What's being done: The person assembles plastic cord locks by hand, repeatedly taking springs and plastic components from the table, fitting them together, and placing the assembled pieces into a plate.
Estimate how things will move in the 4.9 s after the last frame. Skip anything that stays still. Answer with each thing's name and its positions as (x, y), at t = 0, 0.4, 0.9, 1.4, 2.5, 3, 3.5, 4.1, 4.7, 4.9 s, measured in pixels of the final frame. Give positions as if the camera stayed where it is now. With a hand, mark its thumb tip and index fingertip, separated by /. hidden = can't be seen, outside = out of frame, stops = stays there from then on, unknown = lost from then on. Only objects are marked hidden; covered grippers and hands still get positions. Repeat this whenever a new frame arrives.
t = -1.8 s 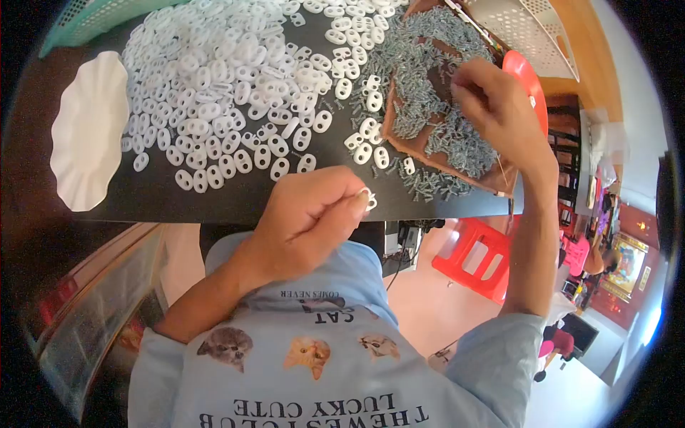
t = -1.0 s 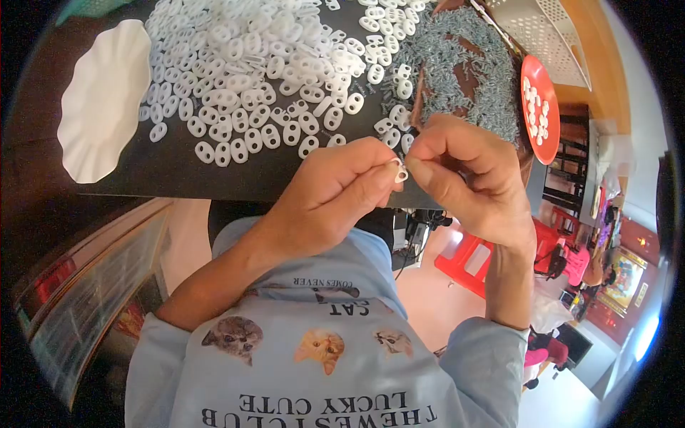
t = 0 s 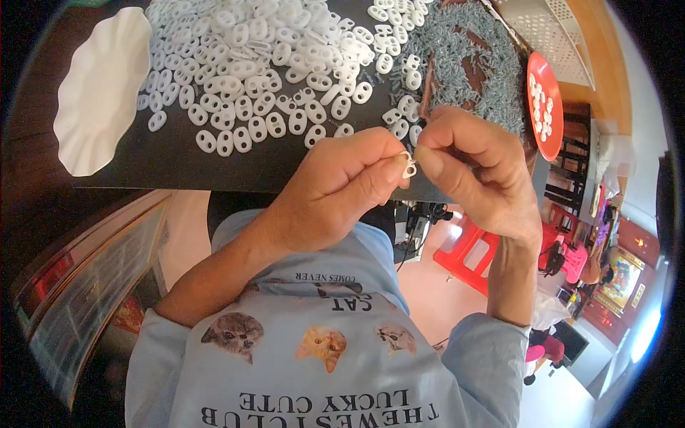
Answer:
white plastic cord lock plunger: (409, 166) (406, 167) (404, 170) (400, 169) (402, 167) (402, 168) (407, 168) (405, 172) (395, 174) (395, 174)
left hand: (399, 162)/(403, 178) (398, 165)/(401, 178) (394, 165)/(391, 186) (391, 158)/(392, 177) (392, 158)/(389, 183) (392, 165)/(389, 177) (394, 168)/(393, 175) (396, 168)/(390, 183) stops
right hand: (428, 160)/(430, 154) (416, 158)/(422, 165) (414, 162)/(422, 168) (414, 155)/(425, 164) (355, 29)/(340, 12) (374, 13)/(357, 3) (509, 25)/(507, 17) (502, 80)/(492, 60) (489, 74)/(498, 62) (495, 61)/(492, 50)

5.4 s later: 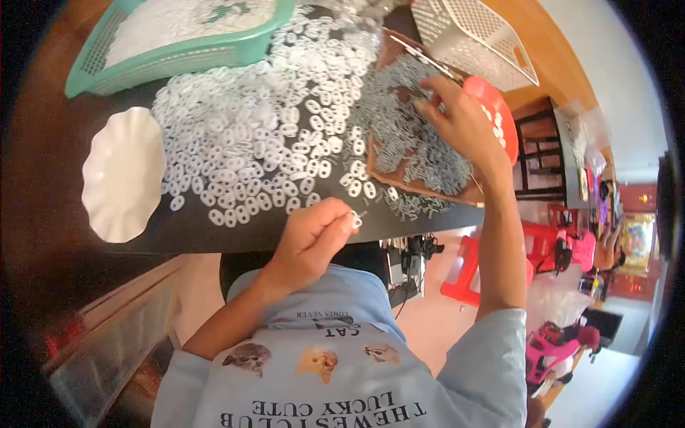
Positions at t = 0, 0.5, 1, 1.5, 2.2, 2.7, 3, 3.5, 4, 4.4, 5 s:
right hand: (427, 100)/(429, 90) (379, 38)/(380, 12) (339, 63)/(320, 49) (325, 70)/(318, 63) (304, 67)/(306, 56) (365, 148)/(370, 149) (355, 210)/(361, 201) (334, 103)/(329, 93) (337, 81)/(337, 75) (324, 91)/(330, 82) (374, 170)/(367, 169)

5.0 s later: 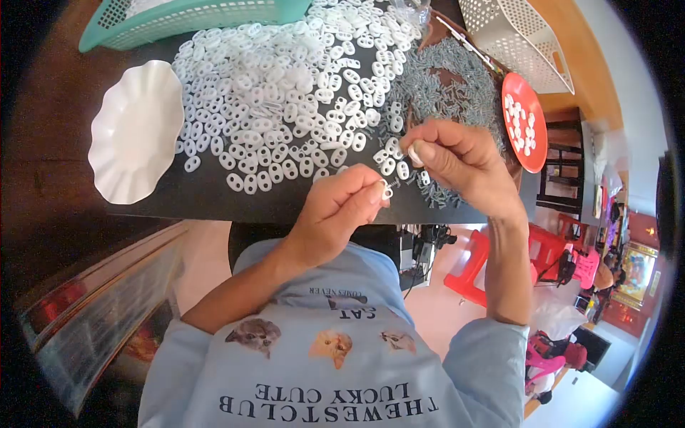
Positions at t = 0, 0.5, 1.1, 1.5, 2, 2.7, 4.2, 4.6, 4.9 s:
white plastic cord lock plunger: (386, 190) (390, 195) (388, 195) (387, 193) (392, 202) (394, 203) (399, 209) hidden hidden
white oval cord lock housing: (414, 156) (407, 179) (397, 186) (395, 187) (400, 196) (398, 199) (403, 206) hidden hidden
left hand: (379, 185)/(382, 200) (383, 190)/(386, 205) (380, 190)/(385, 206) (379, 189)/(386, 202) (379, 187)/(387, 203) (385, 193)/(387, 204) (387, 194)/(386, 209) (389, 201)/(383, 210) (395, 205)/(384, 214)
right hand: (418, 150)/(409, 148) (412, 176)/(402, 159) (402, 180)/(394, 161) (397, 184)/(398, 165) (392, 211)/(403, 184) (398, 209)/(403, 194) (416, 203)/(416, 206) (529, 122)/(528, 132) (438, 81)/(440, 70)

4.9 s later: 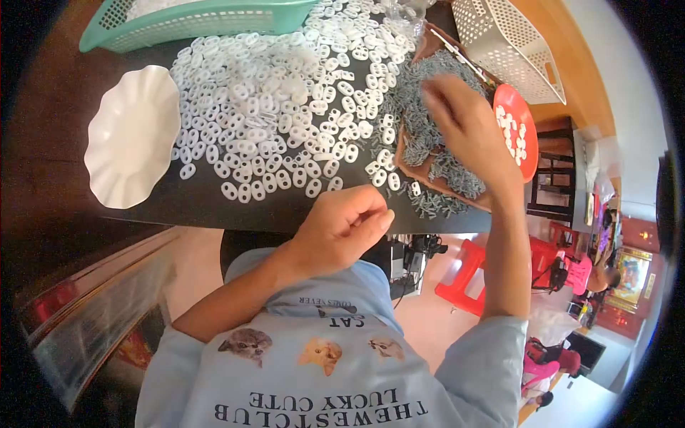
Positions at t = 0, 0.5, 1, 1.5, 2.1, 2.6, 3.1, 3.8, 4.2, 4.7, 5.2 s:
white plastic cord lock plunger: hidden hidden hidden hidden hidden hidden (402, 224) (388, 212) (389, 212) (387, 210) (386, 194)
left hand: (386, 215)/(375, 224) (384, 215)/(372, 220) (386, 216)/(372, 220) (384, 215)/(372, 221) (371, 204)/(378, 212) (378, 196)/(390, 194) (393, 222)/(389, 226) (379, 210)/(376, 218) (379, 207)/(376, 218) (378, 208)/(374, 216) (374, 192)/(378, 201)
right hand: (430, 94)/(432, 84) (386, 61)/(377, 53) (371, 49)/(366, 45) (361, 55)/(368, 56) (405, 152)/(415, 146) (398, 226)/(400, 203) (413, 223)/(424, 217) (457, 92)/(458, 88) (452, 86)/(456, 84) (458, 91)/(458, 87) (425, 144)/(430, 152)

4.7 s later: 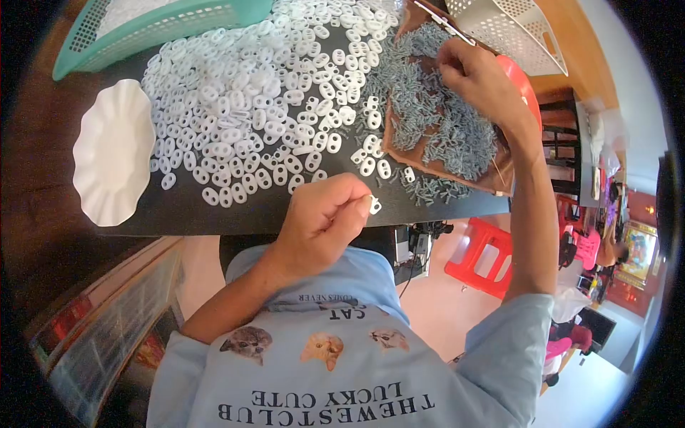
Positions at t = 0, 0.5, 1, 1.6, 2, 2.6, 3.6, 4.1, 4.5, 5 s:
white plastic cord lock plunger: (374, 204) (371, 187) (372, 193) (370, 198) (370, 202) hidden (364, 204) (369, 204) (368, 206) (363, 202)
left hand: (363, 203)/(361, 211) (357, 185)/(363, 195) (357, 192)/(366, 199) (358, 194)/(365, 202) (359, 199)/(362, 207) unknown
right hand: (448, 65)/(447, 60) (412, 128)/(419, 135) (380, 181)/(385, 183) (376, 180)/(384, 185) (378, 185)/(382, 189) (376, 183)/(381, 189) (374, 194)/(385, 198) (371, 193)/(381, 196) (379, 193)/(383, 199) (374, 196)/(378, 201)

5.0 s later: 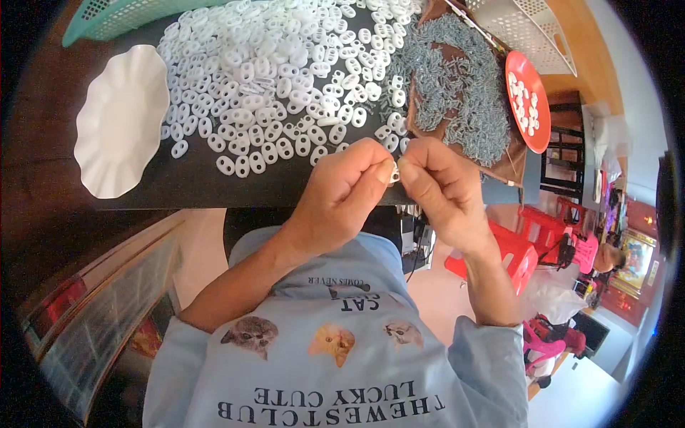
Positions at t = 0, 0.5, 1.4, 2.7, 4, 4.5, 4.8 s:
right hand: (405, 168)/(407, 174) (410, 162)/(411, 171) (408, 168)/(414, 174) (398, 167)/(404, 175) (469, 59)/(467, 53) (461, 52)/(465, 52) (459, 53)/(462, 48)

